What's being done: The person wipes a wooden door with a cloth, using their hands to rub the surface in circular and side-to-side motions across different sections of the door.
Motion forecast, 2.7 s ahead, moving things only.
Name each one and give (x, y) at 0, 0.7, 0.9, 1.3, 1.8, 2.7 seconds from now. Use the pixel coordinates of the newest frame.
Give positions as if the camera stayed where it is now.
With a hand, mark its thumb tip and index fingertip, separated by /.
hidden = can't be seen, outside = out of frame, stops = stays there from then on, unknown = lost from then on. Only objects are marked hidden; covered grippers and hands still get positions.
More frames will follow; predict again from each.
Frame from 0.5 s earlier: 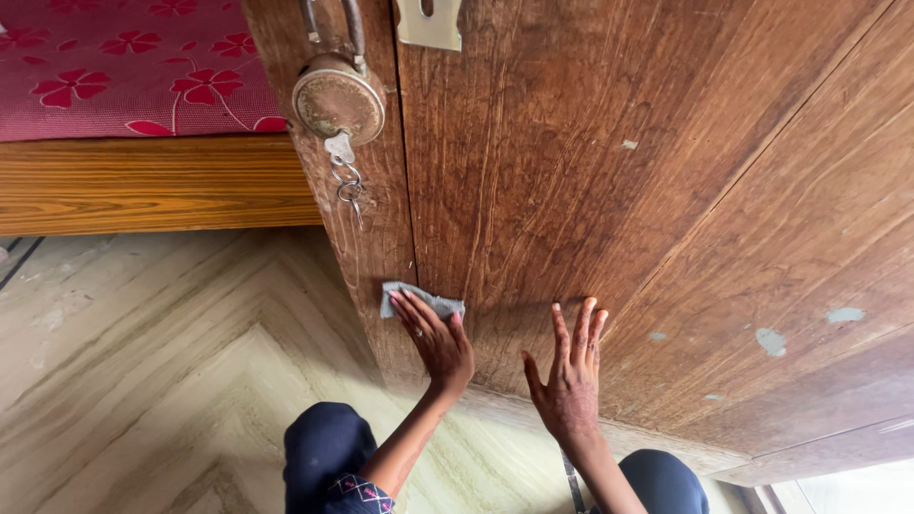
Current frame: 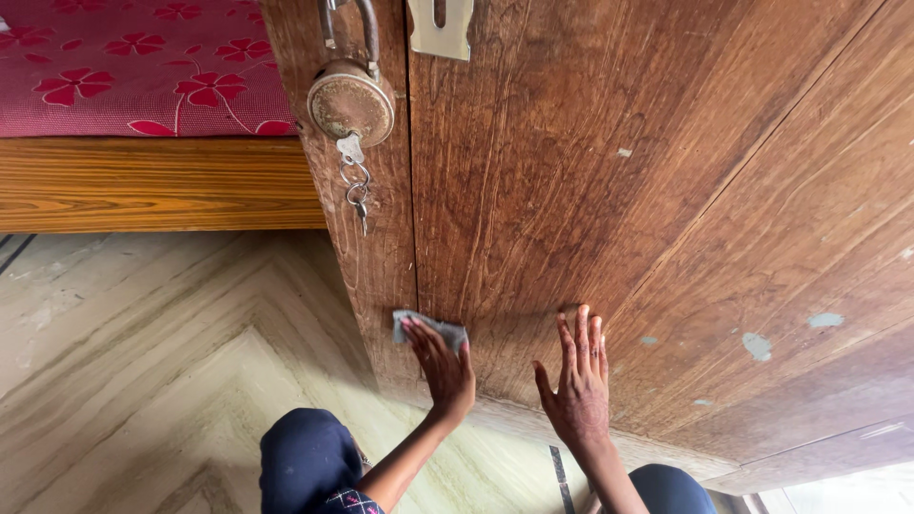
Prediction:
small grey cloth: (430, 331) (429, 279) (434, 293) (439, 333) (403, 261) (383, 275)
left hand: (460, 339)/(414, 321) (470, 293)/(411, 269) (477, 305)/(418, 281) (466, 351)/(423, 320) (450, 280)/(391, 251) (428, 281)/(370, 265)

